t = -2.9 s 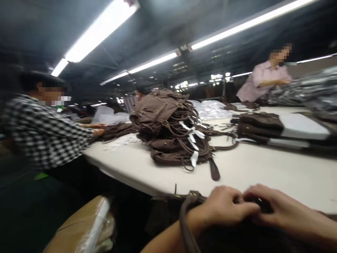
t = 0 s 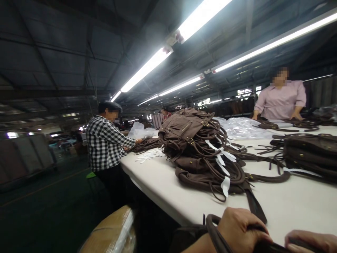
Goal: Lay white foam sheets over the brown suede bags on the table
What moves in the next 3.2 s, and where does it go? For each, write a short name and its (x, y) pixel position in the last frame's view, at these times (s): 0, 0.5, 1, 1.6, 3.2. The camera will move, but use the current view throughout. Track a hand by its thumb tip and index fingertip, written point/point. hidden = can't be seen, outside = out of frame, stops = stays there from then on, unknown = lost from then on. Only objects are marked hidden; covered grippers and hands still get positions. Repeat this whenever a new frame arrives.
brown suede handbag: (258, 247) outside outside outside outside
left hand: (282, 242)/(277, 237) (295, 240)/(293, 236) (270, 237)/(273, 230) (266, 228)/(271, 230) (257, 222)/(254, 212)

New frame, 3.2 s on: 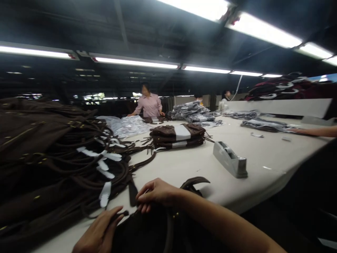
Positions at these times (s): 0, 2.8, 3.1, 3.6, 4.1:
brown suede handbag: (153, 232) (170, 203) (178, 206) (174, 213) (173, 213)
left hand: (123, 217)/(125, 207) (118, 181)/(117, 181) (137, 226)/(141, 196) outside/(137, 230) outside
right hand: (135, 200)/(139, 199) (215, 167)/(213, 160) (196, 190)/(191, 177) (204, 193)/(199, 185) (227, 194)/(229, 181)

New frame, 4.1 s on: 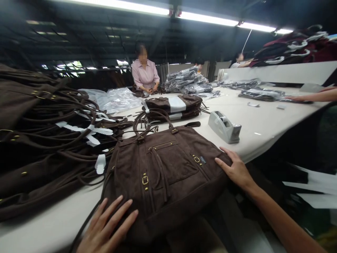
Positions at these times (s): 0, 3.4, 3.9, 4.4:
brown suede handbag: (166, 177) (161, 184) (176, 166) (168, 159)
right hand: (217, 158)/(220, 147) (202, 149)/(203, 140) (204, 136)/(202, 134) unknown

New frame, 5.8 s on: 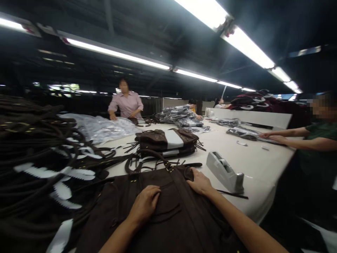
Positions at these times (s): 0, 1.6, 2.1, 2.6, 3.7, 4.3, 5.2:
brown suede handbag: (163, 214) (157, 218) (166, 224) (166, 222) (165, 232) (168, 232) (154, 235)
left hand: (159, 193)/(163, 192) (101, 197)/(105, 194) (102, 197)/(107, 191) (107, 201)/(110, 193) (105, 193)/(109, 191) (115, 187)/(115, 191) unknown
right hand: (190, 180)/(192, 169) (202, 177)/(196, 176) (202, 177)/(199, 177) (201, 176)/(199, 178) (201, 178)/(199, 178) (201, 178)/(200, 177) (227, 205)/(221, 199)

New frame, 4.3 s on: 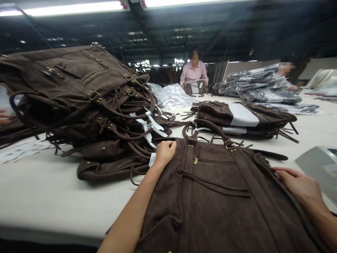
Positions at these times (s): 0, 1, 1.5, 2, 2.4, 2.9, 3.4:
brown suede handbag: (219, 198) (208, 194) (206, 197) (209, 193) (241, 230) (222, 223) (228, 182)
right hand: (278, 171)/(274, 170) outside/(322, 216) (299, 208)/(299, 215) (315, 205)/(315, 218) outside outside (319, 215)/outside

